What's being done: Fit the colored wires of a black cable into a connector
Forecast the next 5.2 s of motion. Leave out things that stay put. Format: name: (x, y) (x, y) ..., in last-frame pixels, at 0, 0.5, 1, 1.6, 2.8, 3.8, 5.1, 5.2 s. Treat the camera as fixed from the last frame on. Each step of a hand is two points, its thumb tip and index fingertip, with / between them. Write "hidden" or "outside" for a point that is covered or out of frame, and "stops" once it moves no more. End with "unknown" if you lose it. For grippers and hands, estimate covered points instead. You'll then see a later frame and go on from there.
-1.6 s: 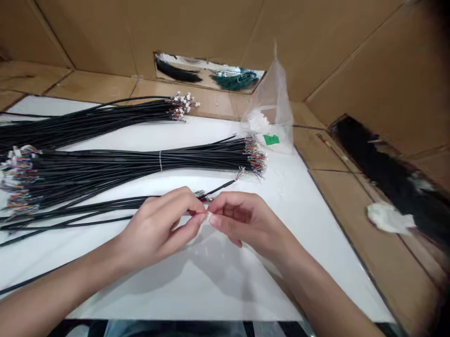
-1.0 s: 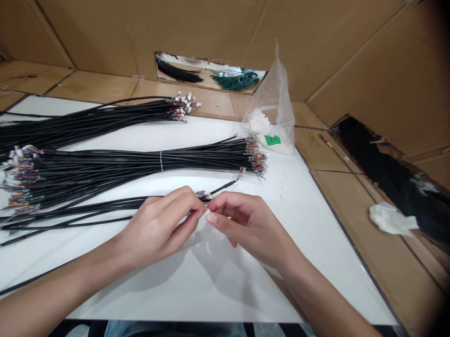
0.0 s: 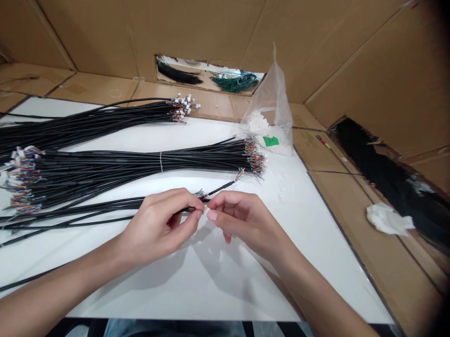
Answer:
black cable with colored wires: (187, 211) (178, 212) (178, 213) (176, 211) (189, 213) (175, 214) (177, 218) (177, 218)
small white connector: (207, 211) (216, 207) (215, 206) (215, 205) (206, 216) (209, 212) (210, 222) (210, 222)
left hand: (197, 211)/(203, 216) (189, 211)/(198, 200) (190, 212)/(199, 200) (189, 208)/(196, 196) (188, 216)/(201, 220) (196, 216)/(199, 225) (199, 220)/(202, 228) (199, 220)/(202, 228)
right hand: (201, 218)/(206, 216) (216, 206)/(212, 198) (214, 206)/(206, 201) (218, 206)/(204, 202) (213, 214)/(206, 223) (209, 205)/(209, 223) (210, 219)/(213, 234) (209, 218)/(213, 233)

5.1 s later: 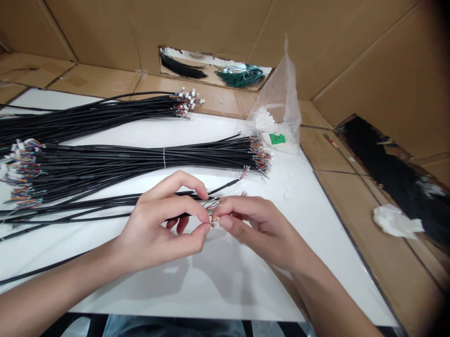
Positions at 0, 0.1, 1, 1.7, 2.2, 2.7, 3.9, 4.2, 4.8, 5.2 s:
black cable with colored wires: (181, 216) (181, 216) (180, 211) (180, 210) (181, 211) (185, 198) (181, 214) (182, 215) (194, 202) (194, 202)
small white connector: (216, 221) (216, 221) (211, 213) (208, 206) (212, 204) (214, 204) (212, 212) (213, 209) (208, 214) (209, 214)
left hand: (204, 219)/(208, 227) (204, 219)/(208, 227) (199, 214)/(209, 218) (199, 211)/(210, 213) (198, 210)/(207, 212) (198, 206)/(204, 207) (204, 220)/(203, 225) (202, 221)/(203, 226) (199, 213)/(190, 224) (199, 214)/(187, 227)
right hand: (216, 218)/(218, 233) (215, 217)/(218, 232) (213, 213)/(217, 227) (210, 207)/(211, 219) (213, 201)/(219, 221) (216, 207)/(213, 211) (207, 216)/(214, 224) (209, 209)/(217, 222) (206, 214)/(207, 218) (206, 215)/(208, 219)

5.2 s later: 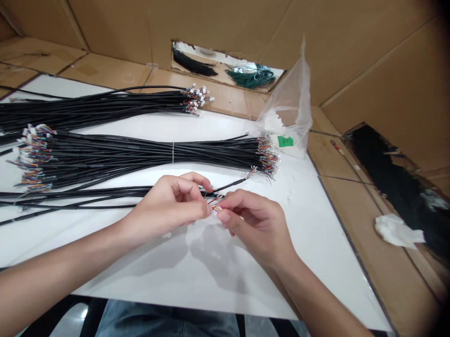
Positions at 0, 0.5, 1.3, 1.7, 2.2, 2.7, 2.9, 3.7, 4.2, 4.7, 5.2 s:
black cable with colored wires: (204, 197) (204, 199) (191, 200) (191, 202) (191, 200) (189, 201) (188, 204) (196, 205) (188, 197) (185, 205) (210, 207)
small white connector: (217, 210) (218, 210) (223, 211) (220, 213) (220, 211) (218, 206) (216, 206) (213, 205) (217, 202) (219, 206) (225, 215)
left hand: (209, 208)/(197, 220) (212, 211)/(191, 220) (226, 211)/(208, 219) (225, 213)/(202, 220) (220, 213)/(206, 220) (214, 202)/(209, 211) (210, 204)/(205, 214) (205, 203)/(205, 214) (213, 200)/(213, 206) (211, 207)/(215, 214) (209, 215)/(217, 226)
right hand: (215, 210)/(216, 214) (217, 213)/(215, 215) (221, 213)/(224, 221) (220, 215)/(220, 221) (217, 214)/(220, 221) (216, 204)/(223, 218) (212, 205)/(221, 219) (206, 209)/(217, 214) (217, 200)/(217, 209) (218, 204)/(219, 213) (226, 212)/(221, 217)

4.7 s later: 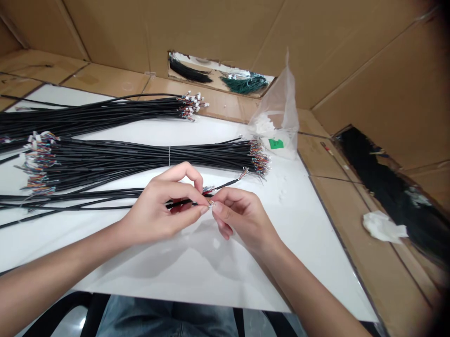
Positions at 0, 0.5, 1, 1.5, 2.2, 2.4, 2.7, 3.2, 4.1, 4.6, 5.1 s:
black cable with colored wires: (180, 203) (202, 205) (187, 198) (185, 198) (182, 194) (186, 194) (188, 197) (187, 199) (186, 193) (186, 195) (181, 199)
small white connector: (212, 204) (216, 212) (212, 200) (211, 199) (207, 199) (209, 199) (213, 203) (210, 200) (204, 203) (199, 208) (209, 201)
left hand: (204, 205)/(207, 211) (201, 212)/(208, 221) (206, 200)/(203, 208) (208, 198)/(207, 202) (210, 197)/(203, 205) (211, 198)/(206, 203) (210, 203)/(208, 206) (216, 203)/(205, 206) (212, 199)/(204, 209) (205, 192)/(194, 208) (206, 195)/(202, 206)
right hand: (210, 202)/(211, 210) (216, 209)/(213, 214) (211, 207)/(211, 199) (215, 199)/(211, 206) (210, 202)/(206, 206) (208, 199)/(211, 210) (212, 200)/(213, 212) (208, 197)/(214, 214) (206, 203)/(207, 214) (202, 211)/(205, 225) (210, 199)/(210, 213)

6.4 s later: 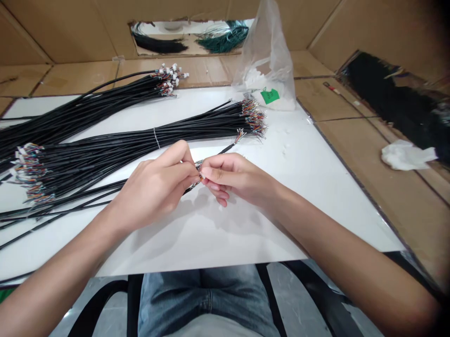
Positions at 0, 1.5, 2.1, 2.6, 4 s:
black cable with colored wires: (188, 188) (171, 182) (189, 173) (191, 170) (175, 173)
small white connector: (202, 174) (203, 161) (200, 165) (199, 166) (197, 162)
left hand: (193, 176)/(193, 188) (195, 168)/(202, 169) (191, 174)/(192, 179) (193, 173)/(198, 181) (185, 167)/(195, 154)
right hand: (198, 169)/(209, 186) (203, 158)/(211, 173) (197, 163)/(207, 178) (199, 165)/(204, 178) (196, 160)/(200, 171)

